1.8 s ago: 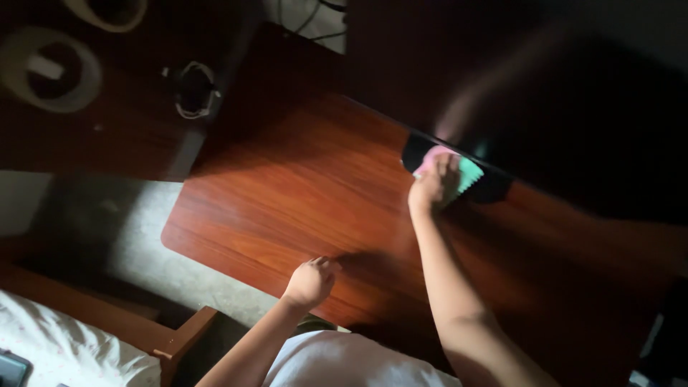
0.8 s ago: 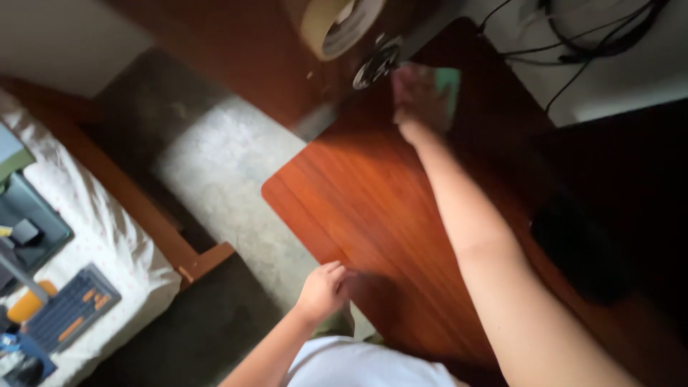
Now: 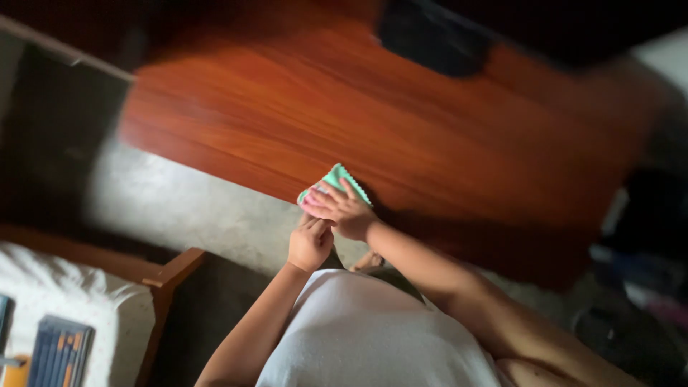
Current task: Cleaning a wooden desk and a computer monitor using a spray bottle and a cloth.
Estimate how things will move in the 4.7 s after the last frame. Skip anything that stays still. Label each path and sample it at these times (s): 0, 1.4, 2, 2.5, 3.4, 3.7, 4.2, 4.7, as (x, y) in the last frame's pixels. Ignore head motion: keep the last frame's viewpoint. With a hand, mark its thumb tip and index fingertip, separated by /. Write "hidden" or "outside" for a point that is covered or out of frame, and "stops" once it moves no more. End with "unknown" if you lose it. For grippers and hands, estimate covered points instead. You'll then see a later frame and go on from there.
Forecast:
pink and green cloth: (334, 189) (501, 238) (440, 229) (537, 214) (504, 292) (512, 299) (484, 332) (425, 321)
left hand: (328, 232)/(333, 225) (375, 254)/(382, 250) (404, 229)/(408, 229) (409, 240)/(405, 237) (459, 299)/(464, 293) (491, 306)/(489, 292) (465, 329)/(467, 305) (405, 328)/(406, 288)
right hand: (325, 219)/(304, 203) (516, 237)/(508, 234) (461, 210)/(467, 213) (513, 206)/(540, 192) (514, 290)/(501, 282) (546, 291)/(525, 286) (526, 329)/(508, 309) (455, 321)/(459, 286)

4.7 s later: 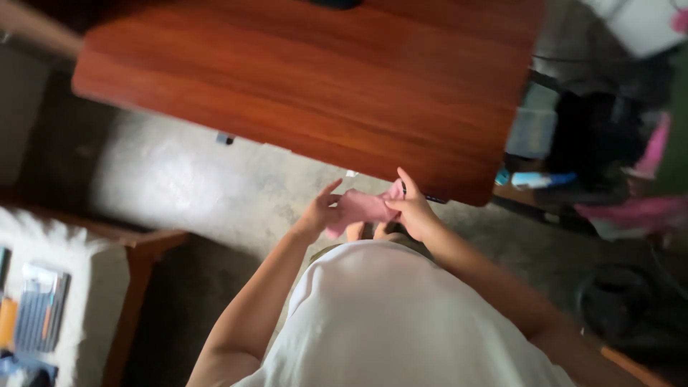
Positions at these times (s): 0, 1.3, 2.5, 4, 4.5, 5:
pink and green cloth: (362, 209) (221, 117) (411, 198) (430, 202) (453, 201) (527, 229)
left hand: (341, 213)/(342, 180) (267, 272)/(291, 247) (389, 205)/(392, 210) (387, 200)/(408, 204) (459, 210)/(472, 186) (518, 190)/(511, 183)
right hand: (389, 201)/(395, 175) (264, 199)/(258, 189) (432, 215)/(436, 187) (462, 206)/(461, 210) (474, 203)/(449, 194) (547, 226)/(530, 220)

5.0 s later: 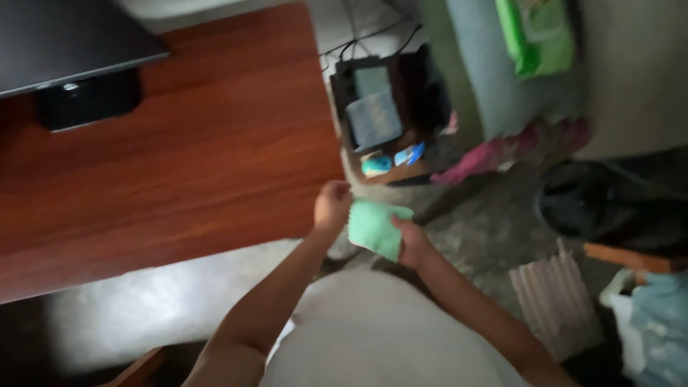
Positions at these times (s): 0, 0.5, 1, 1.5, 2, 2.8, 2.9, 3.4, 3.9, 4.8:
pink and green cloth: (376, 228) (453, 250) (410, 233) (342, 261) (282, 254) (315, 238) (326, 233) (347, 198) (347, 160) (295, 135)
clear spray bottle with blue trigger: (409, 155) (429, 176) (397, 209) (310, 223) (238, 276) (246, 283) (250, 280) (275, 199) (248, 149) (198, 204)
left hand: (354, 194)/(350, 188) (436, 182)/(431, 167) (395, 206)/(391, 194) (313, 225)/(280, 213) (228, 255)/(215, 240) (251, 271)/(248, 251) (256, 264)/(251, 242) (274, 171)/(270, 161) (228, 116)/(225, 112) (172, 187)/(173, 185)
right hand: (393, 217)/(375, 218) (463, 239)/(455, 240) (425, 234)/(418, 230) (343, 257)/(330, 255) (291, 248)/(278, 245) (321, 235)/(320, 222) (331, 230)/(330, 221) (353, 190)/(350, 186) (351, 150)/(355, 156) (295, 126)/(298, 129)

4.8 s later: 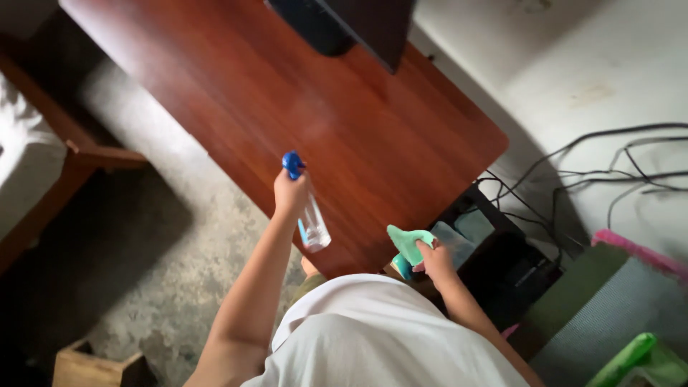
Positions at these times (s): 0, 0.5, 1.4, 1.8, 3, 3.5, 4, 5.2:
pink and green cloth: (410, 243) (407, 184) (347, 187) (367, 160) (420, 173) (423, 194) (420, 220) (408, 218)
clear spray bottle with blue trigger: (305, 206) (298, 252) (259, 233) (255, 239) (275, 233) (290, 227) (303, 232) (311, 219)
left hand: (306, 173)/(306, 170) (304, 255)/(303, 242) (264, 214)/(261, 197) (266, 226)/(267, 209) (286, 221)/(283, 208) (301, 216)/(300, 202) (314, 221)/(316, 208) (322, 208)/(319, 208)
right hand: (419, 242)/(415, 240) (409, 182)/(410, 182) (330, 218)/(342, 184) (343, 171)/(355, 146) (396, 173)/(418, 158) (402, 194)/(420, 173) (404, 221)/(421, 198) (396, 218)/(405, 200)

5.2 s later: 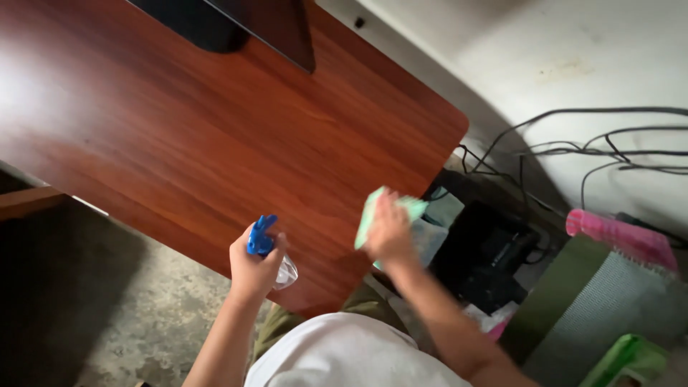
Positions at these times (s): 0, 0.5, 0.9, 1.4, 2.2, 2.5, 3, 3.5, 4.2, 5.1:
pink and green cloth: (387, 218) (316, 200) (365, 87) (372, 71) (325, 81) (240, 95) (291, 122) (294, 200) (323, 205) (270, 232)
clear spray bottle with blue trigger: (272, 254) (268, 259) (263, 260) (241, 265) (174, 222) (126, 209) (87, 219) (110, 245) (137, 271) (61, 212)
left hand: (283, 236)/(279, 236) (276, 240)/(272, 243) (269, 244)/(267, 243) (246, 246)/(242, 243) (179, 197)/(172, 191) (137, 189)/(140, 173) (103, 200)/(105, 185) (125, 228)/(129, 215) (155, 252)/(154, 252) (89, 189)/(88, 170)
right hand: (374, 219)/(381, 198) (309, 205)/(308, 171) (340, 105)/(360, 70) (342, 83)/(360, 48) (300, 80)/(319, 56) (217, 114)/(229, 74) (258, 138)/(288, 111) (265, 202)/(285, 181) (294, 204)/(321, 188) (271, 238)/(277, 220)

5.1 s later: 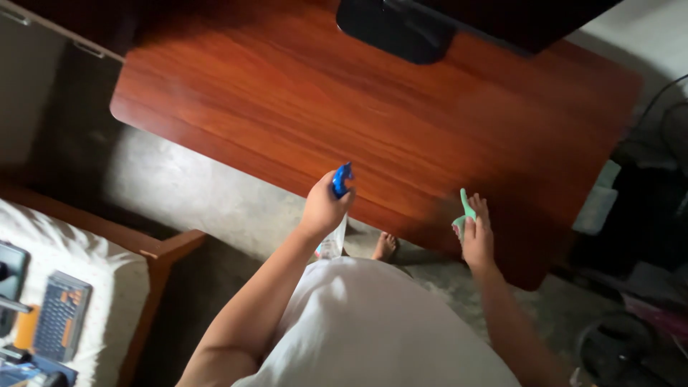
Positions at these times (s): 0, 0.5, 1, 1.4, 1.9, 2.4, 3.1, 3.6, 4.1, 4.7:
pink and green cloth: (466, 212) (449, 210) (430, 182) (390, 183) (403, 87) (318, 63) (294, 51) (216, 109) (278, 142) (294, 129)
clear spray bottle with blue trigger: (337, 212) (301, 195) (291, 201) (265, 204) (223, 186) (234, 173) (242, 175) (204, 181) (193, 178) (159, 171)
left hand: (354, 190)/(347, 176) (319, 176)/(314, 173) (305, 193)/(299, 187) (279, 193)/(277, 175) (235, 181)/(233, 153) (246, 167)/(244, 145) (250, 169)/(248, 145) (213, 175)/(205, 149) (202, 173)/(194, 147) (169, 163)/(161, 138)
right hand: (468, 217)/(470, 199) (452, 213)/(462, 196) (435, 182)/(437, 165) (372, 196)/(376, 170) (373, 96)/(399, 69) (303, 81)/(310, 53) (293, 69)/(279, 47) (224, 123)/(207, 103) (273, 158)/(262, 138) (284, 142)/(278, 121)

